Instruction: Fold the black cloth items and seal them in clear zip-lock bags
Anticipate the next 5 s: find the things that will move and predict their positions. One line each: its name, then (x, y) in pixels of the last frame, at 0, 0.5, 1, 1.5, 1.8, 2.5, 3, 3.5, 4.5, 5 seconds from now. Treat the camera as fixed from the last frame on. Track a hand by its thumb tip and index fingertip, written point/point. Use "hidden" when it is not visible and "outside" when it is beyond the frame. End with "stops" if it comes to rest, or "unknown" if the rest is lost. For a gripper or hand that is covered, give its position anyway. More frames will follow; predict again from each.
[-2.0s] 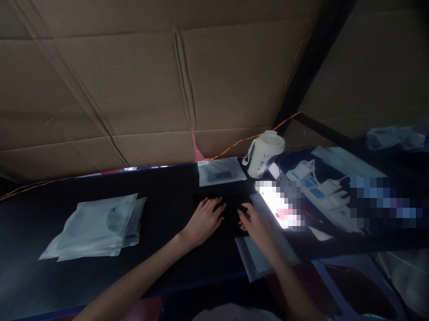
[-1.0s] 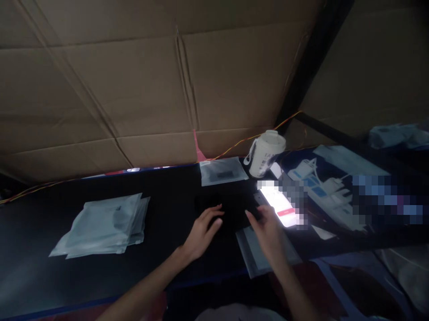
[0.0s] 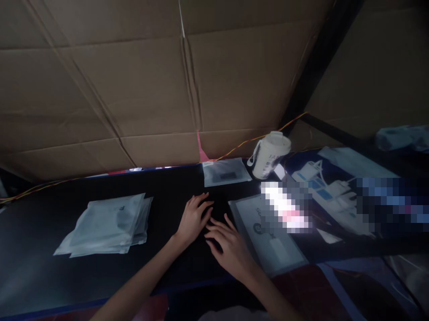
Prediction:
black cloth: (211, 223) (209, 222) (212, 227) (208, 223) (206, 213) (201, 224) (196, 223) (220, 259) (223, 255) (219, 251)
frosted ROCKBROS zip-lock bag: (266, 234) (266, 234) (266, 234) (266, 234) (266, 234) (266, 234) (249, 231) (227, 225) (223, 223) (234, 236)
left hand: (210, 208)/(214, 203) (204, 210)/(208, 203) (199, 216)/(196, 214) (196, 219)/(193, 206) (192, 226)/(185, 210) (194, 234)/(201, 211) (186, 239)/(195, 209) (209, 268)/(214, 247) (202, 268)/(228, 238) (205, 261)/(229, 243)
right hand: (212, 240)/(205, 240) (211, 247)/(208, 246) (225, 213)/(227, 211) (206, 220)/(210, 202) (211, 202)/(214, 186) (211, 231)/(199, 230) (232, 242)/(230, 233) (227, 238)/(214, 234) (250, 259)/(229, 239) (217, 230)/(207, 225)

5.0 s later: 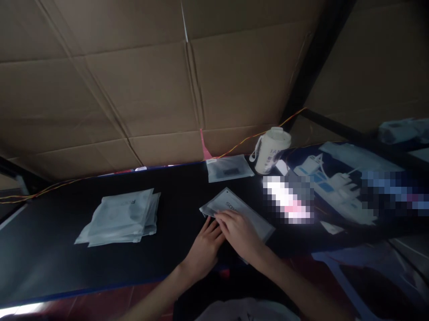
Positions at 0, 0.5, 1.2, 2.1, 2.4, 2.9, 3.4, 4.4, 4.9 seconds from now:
frosted ROCKBROS zip-lock bag: (237, 218) (231, 220) (226, 219) (237, 234) (241, 220) (242, 222) (243, 229) (217, 234) (189, 196)
left hand: (211, 250)/(233, 233) (228, 230)/(235, 222) (202, 213)/(207, 212) (209, 199)/(208, 207) (219, 212)/(218, 222) (226, 257)/(224, 280) (260, 252)/(260, 222) (231, 239)/(229, 213) (201, 193)/(197, 181)
right hand: (222, 220)/(212, 216) (218, 229)/(201, 226) (206, 226)/(201, 221) (209, 197)/(206, 200) (216, 185)/(214, 189) (214, 190)/(213, 193) (225, 175)/(222, 181) (227, 175)/(227, 182) (226, 176)/(227, 184)

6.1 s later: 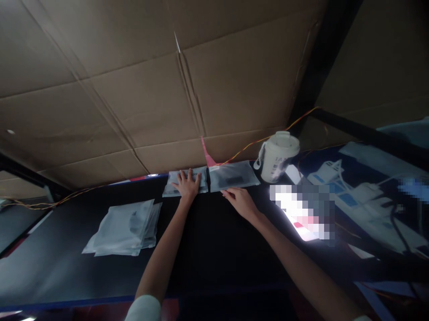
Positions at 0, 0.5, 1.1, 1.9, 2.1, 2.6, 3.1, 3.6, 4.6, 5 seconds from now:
frosted ROCKBROS zip-lock bag: (125, 226) (125, 226) (125, 226) (229, 241) (228, 235) (222, 230) (230, 219) (225, 223) stops
left hand: (199, 174)/(191, 169) (187, 170)/(177, 163) (133, 258)/(133, 246) (266, 272)/(270, 273) (265, 264)/(269, 264) (254, 251)/(257, 258) (221, 240)/(223, 246) (190, 245)/(193, 247) (195, 242)/(193, 236) (195, 243)/(196, 238)
right hand: (223, 191)/(224, 199) (223, 194)/(223, 201) (221, 195)/(223, 202) (233, 194)/(234, 200) (242, 197)/(242, 201) (255, 242)/(261, 262) (264, 232)/(269, 249) (260, 237)/(266, 254) (245, 250)/(249, 223) (250, 249)/(251, 230)

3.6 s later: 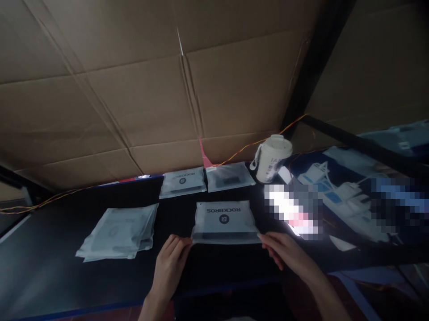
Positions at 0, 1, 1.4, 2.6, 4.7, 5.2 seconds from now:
left hand: (190, 245)/(193, 246) (195, 241)/(192, 235) (195, 243)/(195, 237) (200, 244)/(197, 235) (220, 254)/(225, 261) (226, 257)/(225, 239)
right hand: (258, 234)/(263, 251) (244, 248)/(247, 221) (249, 246)/(249, 227) (244, 240)/(243, 223) (203, 286)/(218, 263) (227, 228)/(207, 249)

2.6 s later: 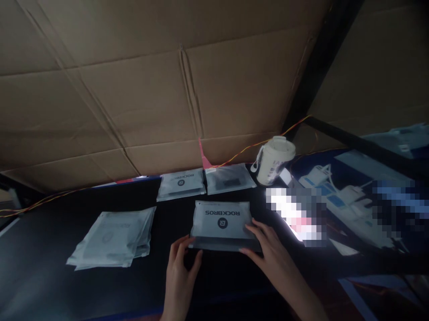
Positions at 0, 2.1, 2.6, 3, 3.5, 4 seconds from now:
left hand: (199, 251)/(196, 241) (221, 264)/(227, 270) (228, 266)/(226, 247) (223, 260)/(228, 285) (220, 261)/(221, 262) (217, 251)/(215, 246)
right hand: (245, 246)/(245, 228) (204, 301)/(219, 272) (228, 235)/(207, 258) (230, 264)/(199, 272) (229, 211)/(224, 208) (215, 201)/(222, 209)

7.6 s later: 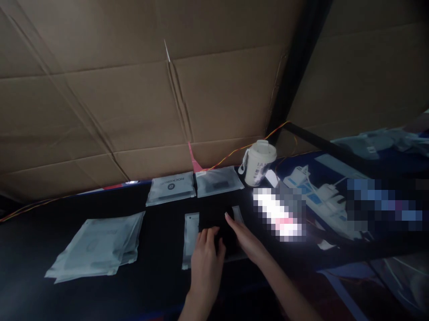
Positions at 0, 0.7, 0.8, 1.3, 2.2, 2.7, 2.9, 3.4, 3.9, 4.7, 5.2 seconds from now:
black cloth: (216, 232) (207, 232) (204, 235) (212, 233) (207, 226) (203, 217) (202, 221) (206, 248) (210, 246) (208, 236) (209, 235)
left hand: (220, 239)/(222, 230) (181, 241)/(174, 231) (169, 245)/(159, 236) (205, 230)/(208, 226) (173, 217)/(173, 215) (168, 206)/(165, 208) (158, 220)/(152, 226) (151, 291)/(161, 284) (186, 270)/(193, 267) (199, 219)/(197, 208) (209, 219)/(207, 206)
right hand: (229, 219)/(220, 217) (224, 222)/(222, 217) (227, 221)/(226, 216) (232, 218)/(234, 213) (236, 201)/(237, 195) (232, 189)/(235, 189) (240, 198)/(241, 195) (270, 280)/(260, 274) (256, 264)/(254, 255) (212, 214)/(219, 199) (213, 214)/(220, 197)

